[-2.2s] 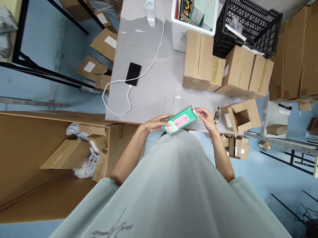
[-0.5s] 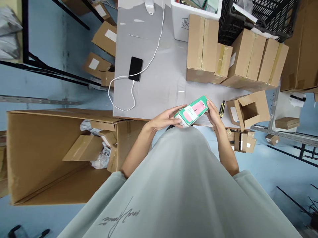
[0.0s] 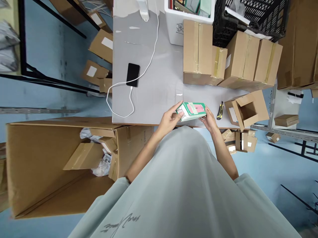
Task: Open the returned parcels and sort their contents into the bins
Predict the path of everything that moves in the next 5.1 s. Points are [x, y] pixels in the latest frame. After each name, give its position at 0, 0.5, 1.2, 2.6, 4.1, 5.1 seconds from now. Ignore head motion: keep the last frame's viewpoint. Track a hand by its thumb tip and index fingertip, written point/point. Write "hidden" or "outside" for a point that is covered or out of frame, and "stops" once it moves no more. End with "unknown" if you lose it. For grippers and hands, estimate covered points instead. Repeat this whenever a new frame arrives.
green and pink product box: [192, 111] [189, 106] [194, 93] outside stops
open empty cardboard box: [247, 110] [247, 110] [247, 110] [247, 110] [238, 110] [246, 131]
left hand: [184, 112]/[183, 101] [175, 97]/[175, 93] [190, 97]/[177, 84] [173, 0]/outside [228, 107]/[225, 99] [256, 128]/[256, 124]
right hand: [205, 105]/[201, 103] [210, 105]/[205, 99] [215, 79]/[206, 78] [174, 9]/[174, 10] [238, 127]/[237, 127] [260, 149]/[257, 146]

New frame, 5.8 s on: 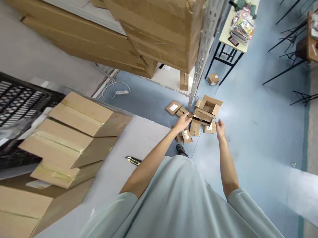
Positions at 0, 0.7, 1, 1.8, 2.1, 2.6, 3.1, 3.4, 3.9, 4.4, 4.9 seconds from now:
long taped cardboard parcel: [32, 212] [32, 212] [32, 212] [18, 214] [71, 217] [79, 222] [78, 204] [75, 203] [88, 206] [53, 223] [49, 225]
left hand: [192, 119]/[191, 113] [92, 203]/[94, 196] outside/[61, 236] outside/[37, 234] outside outside [71, 234]/[76, 219] [68, 236]/[72, 221] outside/[87, 234] outside outside
right hand: [216, 120]/[217, 119] [119, 171]/[125, 164] [76, 211]/[89, 197] [31, 231]/[54, 199] [85, 231]/[100, 205] outside/[92, 215] [74, 226]/[88, 201] [75, 230]/[88, 204] [65, 197]/[73, 180] [51, 211]/[64, 192] [52, 217]/[67, 196]

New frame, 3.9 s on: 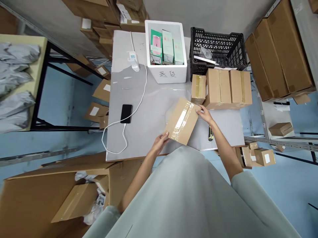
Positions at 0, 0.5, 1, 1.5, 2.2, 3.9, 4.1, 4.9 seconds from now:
long taped cardboard parcel: [183, 121] [172, 109] [173, 108] [170, 126] [172, 137] [175, 133] [174, 131] [175, 126]
left hand: [169, 130]/[169, 131] [159, 112]/[157, 111] [158, 113]/[157, 111] [155, 135]/[154, 131] [150, 140]/[150, 129] unknown
right hand: [195, 110]/[197, 105] [192, 109]/[191, 105] [194, 114]/[192, 109] [191, 135]/[191, 129] [190, 136]/[195, 127] [190, 129]/[192, 129] [190, 126]/[190, 125] unknown

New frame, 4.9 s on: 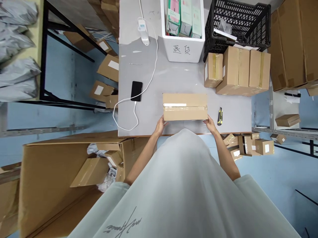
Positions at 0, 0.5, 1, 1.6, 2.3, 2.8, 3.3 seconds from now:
long taped cardboard parcel: [185, 107] [186, 115] [186, 111] [185, 110] [183, 113] [183, 112] [185, 111]
left hand: [163, 116]/[167, 112] [167, 115]/[166, 113] [163, 114]/[165, 113] [171, 126]/[169, 118] [167, 111]/[165, 116] [169, 125]/[164, 116] [169, 117]/[166, 117]

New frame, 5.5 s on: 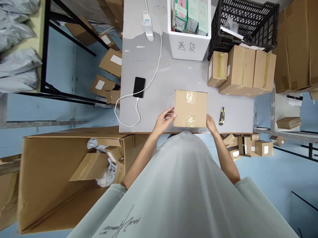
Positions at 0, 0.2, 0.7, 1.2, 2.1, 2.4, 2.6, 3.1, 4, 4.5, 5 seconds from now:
long taped cardboard parcel: [190, 109] [190, 108] [198, 108] [204, 109] [191, 103] [195, 102] [197, 104] [195, 102] [185, 104] [184, 109] [184, 108]
yellow and black utility knife: [222, 116] [222, 116] [222, 116] [222, 116] [222, 116] [222, 116] [222, 116] [222, 116] [222, 116] [223, 112] [217, 108]
left hand: [176, 114]/[174, 108] [177, 111]/[176, 105] [177, 109]/[177, 107] [185, 109]/[184, 112] [175, 107]/[175, 102] [185, 108]/[180, 101] [185, 107]/[180, 102] [187, 111]/[181, 99] [166, 109]/[163, 109] [167, 110]/[162, 104] [168, 111]/[164, 105]
right hand: [206, 112]/[200, 112] [202, 115]/[204, 104] [208, 117]/[207, 108] [214, 114]/[221, 105] [211, 109]/[208, 107] unknown

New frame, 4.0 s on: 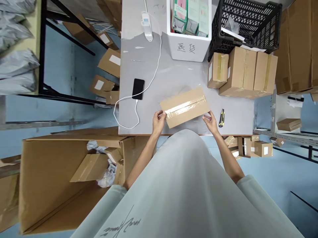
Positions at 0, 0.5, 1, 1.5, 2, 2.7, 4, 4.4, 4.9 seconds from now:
yellow and black utility knife: [222, 118] [225, 115] [217, 112] [137, 117] [115, 121] [173, 120] [250, 109] [246, 112] [246, 113]
left hand: [166, 112]/[163, 111] [167, 113]/[162, 107] [168, 115]/[164, 108] [168, 116]/[166, 108] [168, 116]/[166, 108] [167, 116]/[166, 108] [192, 126]/[196, 113] stops
right hand: [203, 117]/[208, 108] [217, 120]/[220, 118] [218, 114]/[219, 113] [176, 115]/[176, 112] [173, 115]/[174, 112] [200, 113]/[200, 114] [213, 116]/[209, 112] [212, 118]/[207, 114] [212, 118]/[207, 114]

